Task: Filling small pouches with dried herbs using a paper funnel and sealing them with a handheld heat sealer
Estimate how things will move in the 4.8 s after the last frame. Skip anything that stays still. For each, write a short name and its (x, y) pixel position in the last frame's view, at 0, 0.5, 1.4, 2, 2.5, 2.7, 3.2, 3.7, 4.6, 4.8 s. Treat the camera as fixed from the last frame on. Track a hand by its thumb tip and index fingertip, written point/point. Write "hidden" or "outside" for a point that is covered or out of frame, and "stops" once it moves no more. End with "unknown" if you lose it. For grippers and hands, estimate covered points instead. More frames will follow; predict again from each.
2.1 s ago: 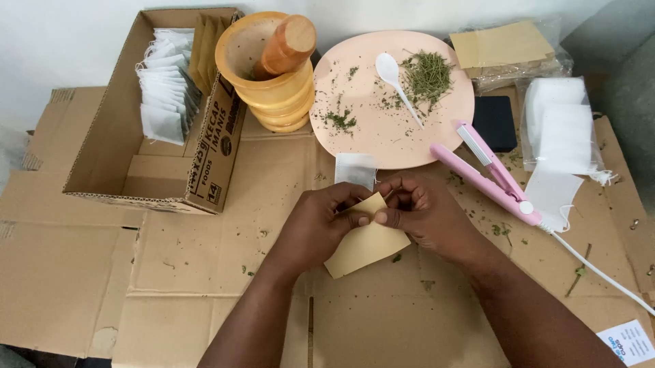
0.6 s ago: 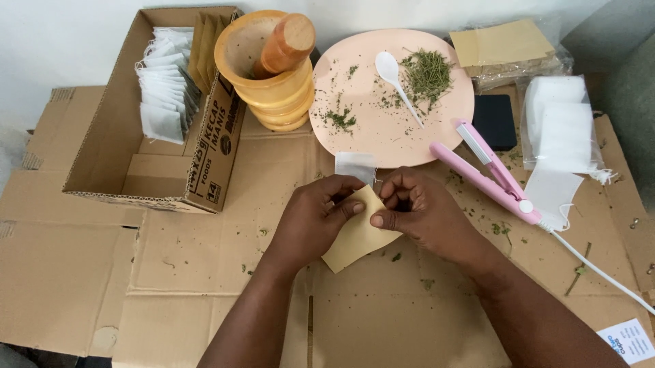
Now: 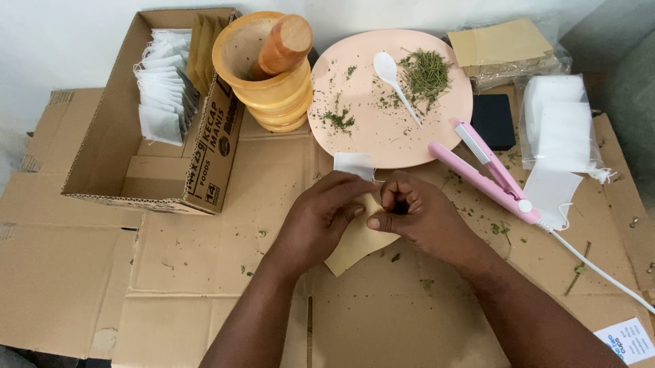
left hand: (363, 205)/(377, 185) (362, 206)/(376, 197) (352, 202)/(366, 191) (351, 201)/(364, 188) (353, 203)/(369, 189) (355, 204)/(371, 188) (352, 198)/(365, 182) (358, 211)/(367, 188) (351, 209)/(365, 181) (353, 206)/(363, 181)
right hand: (367, 220)/(384, 207) (363, 221)/(377, 206) (372, 213)/(372, 202) (379, 207)/(373, 202) (376, 211)/(373, 200) (374, 213)/(374, 200) (375, 211)/(372, 198) (387, 213)/(379, 206) (385, 212)/(387, 212) (379, 212)/(382, 208)

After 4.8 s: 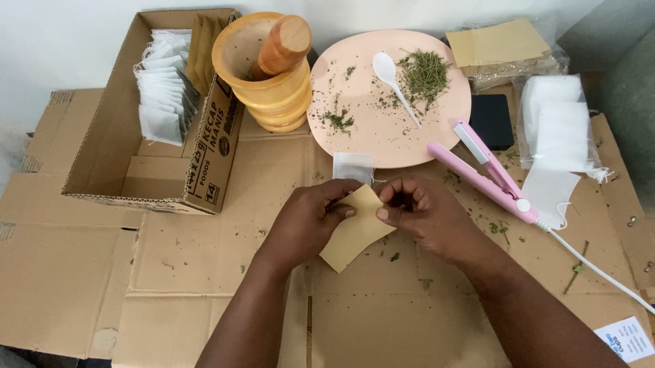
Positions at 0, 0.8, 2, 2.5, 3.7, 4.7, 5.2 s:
brown kraft paper pouch: (353, 228) (352, 230) (352, 235) (362, 206) (366, 181) (352, 196) (354, 199)
left hand: (352, 206)/(362, 180) (349, 206)/(359, 187) (355, 213)/(362, 192) (351, 216)/(353, 182) (327, 193)/(319, 145) (359, 236)/(353, 160) (357, 230)/(360, 162)
right hand: (378, 211)/(381, 207) (380, 209)/(378, 204) (370, 218)/(370, 222) (382, 200)/(380, 203) (398, 186)/(389, 191) (381, 200)/(377, 207) (377, 205)/(366, 207)

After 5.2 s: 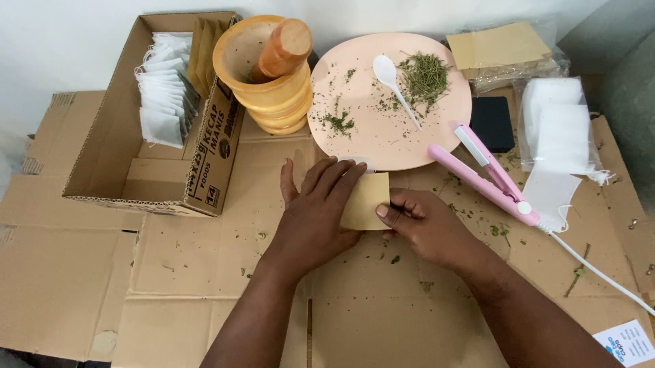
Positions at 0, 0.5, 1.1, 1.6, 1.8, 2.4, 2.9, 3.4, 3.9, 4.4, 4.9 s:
brown kraft paper pouch: (354, 201) (346, 197) (342, 196) (331, 187) (335, 191) (346, 201) (347, 204) (348, 206) (352, 206) (355, 205) (357, 204)
left hand: (358, 232)/(361, 165) (348, 227)/(348, 166) (345, 229)/(344, 166) (333, 221)/(328, 154) (341, 227)/(337, 160) (351, 239)/(353, 167) (351, 243)/(357, 167) (352, 247)/(356, 169) (353, 245)/(359, 170) (358, 242)/(358, 168) (360, 236)/(357, 166)
right hand: (377, 208)/(366, 210) (382, 208)/(372, 207) (384, 196)/(371, 191) (376, 186)/(366, 171) (371, 193)/(363, 179) (373, 196)/(367, 185) (373, 198)/(367, 186) (374, 199)/(367, 188) (374, 204)/(382, 194) (374, 197)/(375, 189) (374, 198)/(374, 190)

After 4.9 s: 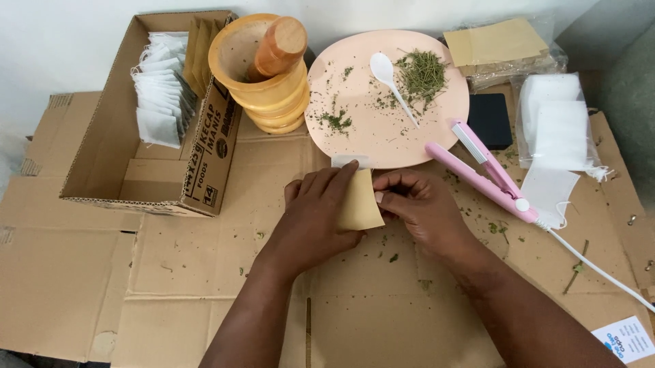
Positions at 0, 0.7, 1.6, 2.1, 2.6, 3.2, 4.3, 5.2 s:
brown kraft paper pouch: (355, 202) (359, 211) (359, 217) (356, 216) (358, 215) (359, 215) (342, 203) (326, 191)
left hand: (359, 235)/(355, 165) (359, 245)/(362, 171) (354, 254)/(366, 179) (348, 249)/(362, 183) (345, 246)/(355, 183) (352, 250)/(356, 187) (346, 241)/(348, 178) (342, 235)/(328, 164)
right hand: (373, 197)/(373, 188) (361, 208)/(354, 202) (386, 223)/(360, 225) (374, 222)/(369, 235) (384, 227)/(379, 233) (398, 234)/(410, 233) (369, 215)/(366, 215) (363, 196)/(357, 179)

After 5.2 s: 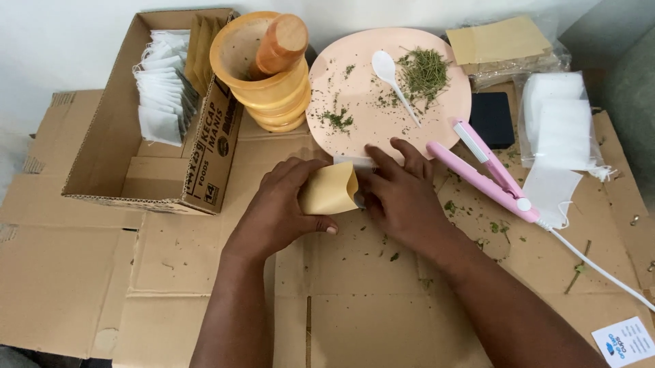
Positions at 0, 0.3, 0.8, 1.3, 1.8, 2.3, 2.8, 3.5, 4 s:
brown kraft paper pouch: (326, 190) (327, 190) (326, 191) (338, 197) (343, 198) (349, 204) (350, 202) stops
white herb-filled tea bag: (355, 163) (356, 168) (391, 220) (410, 189) (407, 190) (404, 193) (401, 187) (398, 183) (399, 178)
left hand: (341, 233)/(328, 163) (342, 233)/(328, 161) (340, 235)/(328, 164) (352, 243)/(343, 169) (353, 243)/(348, 170) (353, 248)/(352, 173) (355, 244)/(351, 170) (352, 239)/(352, 168) (355, 236)/(352, 167)
right hand: (363, 195)/(357, 178) (369, 187)/(358, 167) (390, 203)/(387, 185) (412, 171)/(426, 163) (400, 182)/(418, 160) (388, 201)/(404, 166) (388, 189)/(407, 168) (380, 197)/(400, 176) (384, 204)/(389, 181)

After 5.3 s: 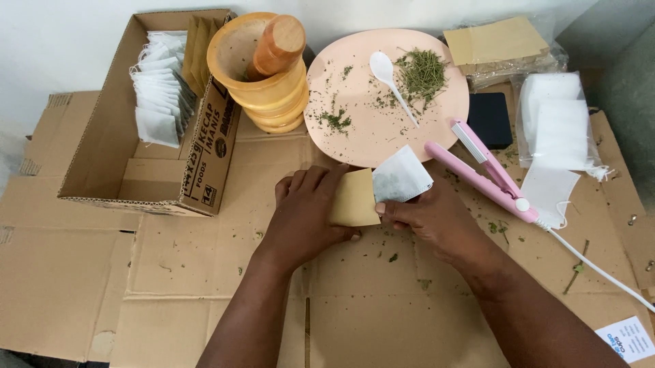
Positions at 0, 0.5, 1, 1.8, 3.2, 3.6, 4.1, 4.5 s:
right hand: (375, 207)/(384, 186) (374, 206)/(379, 192) (374, 205)/(377, 192) (382, 202)/(387, 192) (379, 199)/(383, 186) (395, 188)/(388, 191) (384, 188)/(389, 180) (381, 192)/(390, 176)

